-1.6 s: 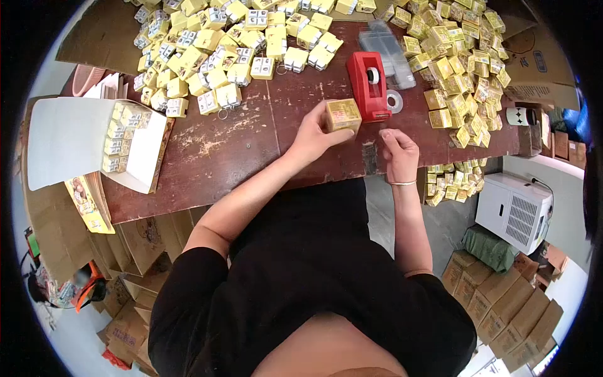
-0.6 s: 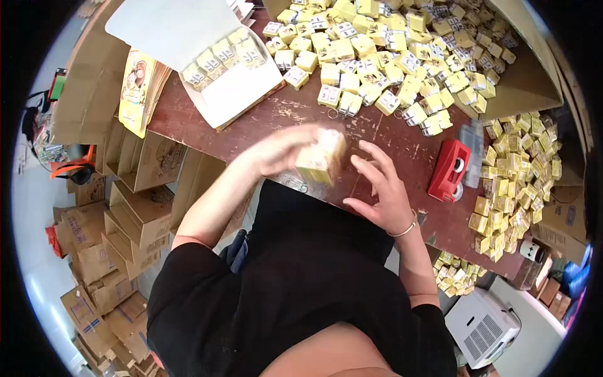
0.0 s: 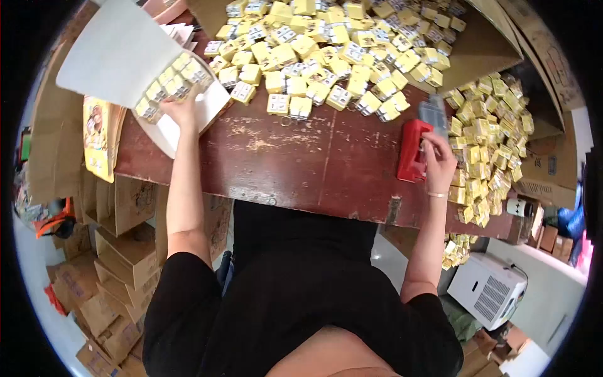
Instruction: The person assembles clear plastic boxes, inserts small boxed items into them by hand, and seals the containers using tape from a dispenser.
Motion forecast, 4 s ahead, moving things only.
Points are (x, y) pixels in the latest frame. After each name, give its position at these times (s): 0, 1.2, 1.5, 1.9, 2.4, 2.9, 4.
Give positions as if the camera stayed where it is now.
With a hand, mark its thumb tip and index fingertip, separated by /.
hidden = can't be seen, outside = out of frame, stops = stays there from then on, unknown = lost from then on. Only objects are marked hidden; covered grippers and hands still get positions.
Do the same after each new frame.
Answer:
clear plastic folding box: hidden (356, 155) (362, 148) (364, 153) (374, 149) (375, 188) (419, 185)
left hand: (197, 85)/(173, 96) (354, 162)/(366, 155) (350, 141)/(357, 140) (359, 149)/(358, 118) (366, 162)/(368, 149) (376, 180)/(388, 172) (377, 125)/(381, 107)
right hand: (424, 143)/(425, 137) (375, 188)/(383, 161) (360, 178)/(374, 139) (372, 157)/(386, 130) (381, 164)/(378, 144) (362, 196)/(363, 170) (427, 200)/(435, 180)

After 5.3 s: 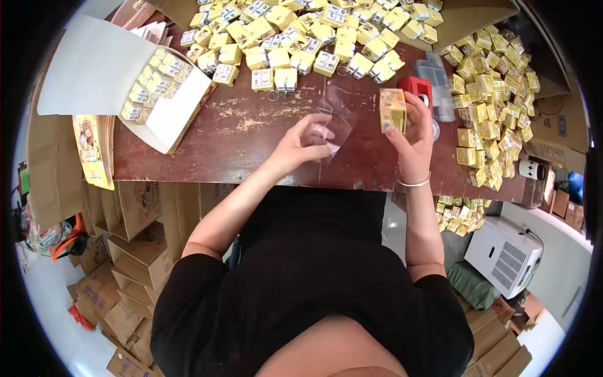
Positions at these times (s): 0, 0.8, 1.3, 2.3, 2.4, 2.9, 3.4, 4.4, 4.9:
clear plastic folding box: (331, 127) (337, 129) (323, 130) (272, 126) (271, 125) (338, 161) (335, 153) (346, 142) (356, 140)
small yellow printed carton: (393, 110) (359, 115) (309, 132) (272, 143) (272, 142) (325, 160) (323, 172) (334, 150) hidden
yellow keyboard keychain toy: (285, 80) (285, 80) (285, 80) (337, 126) (343, 125) (351, 138) (352, 154) (361, 134) (355, 142)
left hand: (328, 151)/(330, 120) (331, 155)/(333, 130) (331, 146)/(316, 107) (253, 116)/(281, 117) (252, 115)/(280, 116) (339, 182)/(342, 142) (331, 159)/(344, 148) (351, 157)/(353, 130) (348, 133)/(354, 116)
right hand: (382, 128)/(404, 93) (367, 129)/(366, 101) (337, 161)/(328, 137) (332, 116)/(340, 71) (333, 137)/(344, 96) (350, 144)/(343, 122) (349, 161)/(343, 140) (383, 139)/(365, 116) (361, 140)/(361, 151)

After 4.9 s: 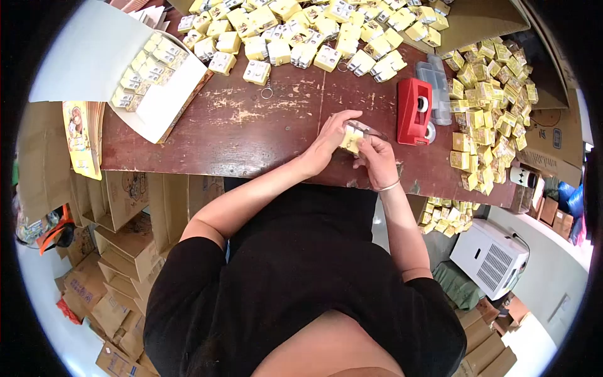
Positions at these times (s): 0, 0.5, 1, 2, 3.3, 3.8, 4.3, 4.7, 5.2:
clear plastic folding box: (353, 139) (359, 142) (382, 152) (406, 155) (402, 141) (396, 144) (403, 144) (394, 136) (371, 132)
small yellow printed carton: hidden hidden hidden hidden hidden (376, 143) (395, 132) (391, 128) (372, 132)
yellow keyboard keychain toy: (351, 139) (359, 139) (381, 151) (407, 156) (402, 143) (403, 144) (403, 153) (391, 151) (331, 148)
left hand: (347, 131)/(353, 114) (362, 137)/(367, 117) (379, 142)/(389, 133) (395, 167)/(410, 145) (387, 145)/(406, 128) (389, 146)/(384, 106) (401, 141)/(408, 135) (394, 149)/(395, 126) (366, 137)/(374, 112)
right hand: (359, 138)/(358, 150) (337, 155)/(367, 116) (355, 156)/(382, 125) (426, 138)/(428, 138) (400, 154)/(395, 157) (398, 149)/(408, 137) (426, 136)/(428, 136) (419, 158)/(417, 156) (376, 140)/(372, 138)

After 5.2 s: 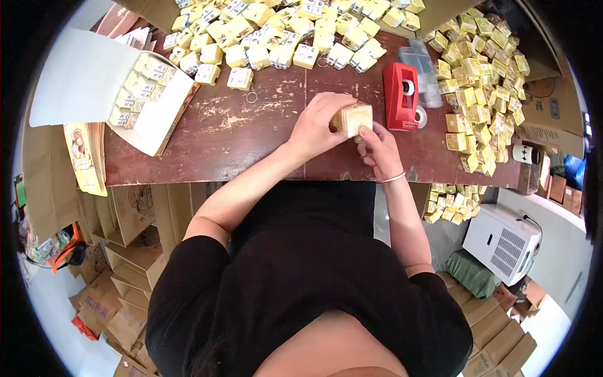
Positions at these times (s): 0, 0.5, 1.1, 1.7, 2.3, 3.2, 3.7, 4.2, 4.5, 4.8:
clear plastic folding box: (352, 121) (238, 167) (136, 108) stops
clear plastic folding box: hidden hidden hidden hidden (331, 110) (341, 102) (345, 151) (353, 151) stops
small yellow printed carton: (355, 121) (242, 176) hidden hidden hidden hidden hidden hidden hidden hidden
yellow keyboard keychain toy: (315, 141) (238, 149) hidden hidden hidden hidden hidden hidden hidden hidden
left hand: (349, 127)/(353, 100) (222, 142)/(243, 134) (150, 103)/(136, 116) (182, 90)/(149, 90) (328, 119)/(339, 112) (342, 123)/(338, 103) (347, 137)/(354, 130) (355, 127)/(358, 121) (353, 136)/(360, 127) (356, 138)/(364, 128)
right hand: (361, 128)/(358, 128) (268, 179)/(239, 149) (409, 60)/(417, 57) (413, 60)/(421, 57) (357, 135)/(359, 107) (347, 117)/(345, 99) (333, 163)/(334, 136) (340, 166)/(342, 133) (345, 166)/(347, 134) (344, 167)/(347, 136)

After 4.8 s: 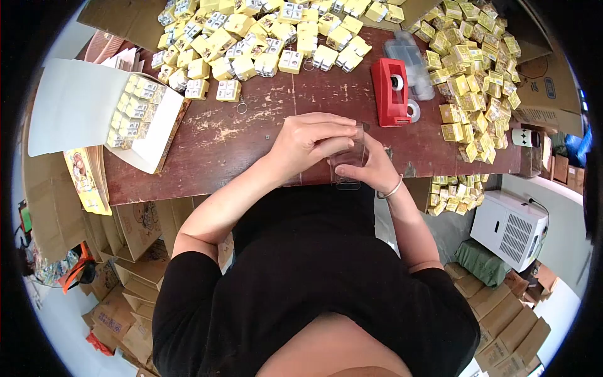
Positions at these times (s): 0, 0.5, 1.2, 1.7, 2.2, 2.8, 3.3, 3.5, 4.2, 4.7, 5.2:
clear plastic folding box: (348, 156) (357, 157) (390, 119) (364, 112) (288, 110) (295, 128) (288, 130) (263, 136) (226, 134) (268, 131) (306, 140)
small yellow printed carton: hidden hidden hidden (469, 155) (345, 131) (305, 93) (274, 134) (244, 145) (228, 153) (259, 155) (296, 149)
yellow keyboard keychain toy: (228, 90) (228, 90) (228, 90) (228, 90) (228, 90) (228, 90) (228, 90) (228, 90) (315, 130) (345, 125) (319, 131)
left hand: (345, 141)/(352, 130) (351, 149)/(360, 129) (393, 133)/(392, 106) (358, 119)/(373, 108) (291, 121)/(302, 102) (300, 152)/(292, 117) (291, 146)/(275, 115) (267, 151)/(253, 129) (211, 139)/(229, 126) (265, 144)/(270, 128) (312, 155)/(311, 130)
right hand: (337, 170)/(338, 139) (342, 165)/(341, 131) (390, 153)/(402, 130) (467, 154)/(474, 161) (338, 146)/(365, 124) (312, 108)/(310, 80) (304, 141)/(293, 130) (276, 151)/(260, 145) (301, 123)/(333, 115) (348, 138)/(331, 112) (335, 131)/(308, 116)

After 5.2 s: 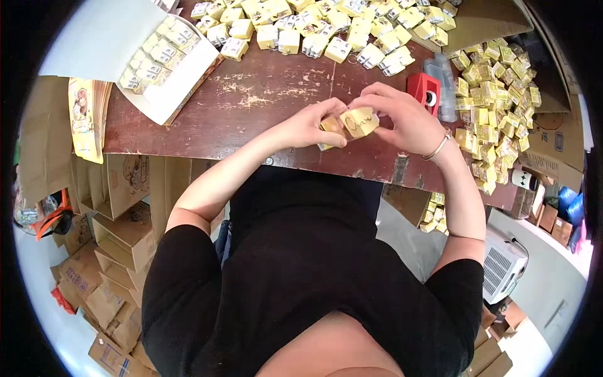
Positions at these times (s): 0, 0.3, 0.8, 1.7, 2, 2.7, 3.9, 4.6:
clear plastic folding box: (343, 127) (349, 120) (352, 131) (383, 133) (397, 141) (410, 145) (404, 134) (400, 126)
small yellow printed carton: (330, 133) hidden hidden hidden hidden hidden (394, 124) (402, 121)
yellow keyboard keychain toy: (360, 122) (346, 120) (353, 130) (381, 131) (395, 141) (409, 145) (408, 140) hidden
left hand: (346, 143)/(349, 118) (348, 141)/(353, 102) (358, 140)/(364, 112) (388, 123)/(395, 114) (395, 149)/(413, 124) (401, 155)/(418, 135) (403, 137)/(407, 126) (405, 138)/(406, 120)
right hand: (379, 125)/(359, 103) (386, 123)/(383, 116) (359, 122)/(359, 127) (360, 138)/(391, 106) (371, 150)/(395, 121) (423, 142)/(423, 141) (403, 148)/(415, 138) (426, 150)/(424, 146)

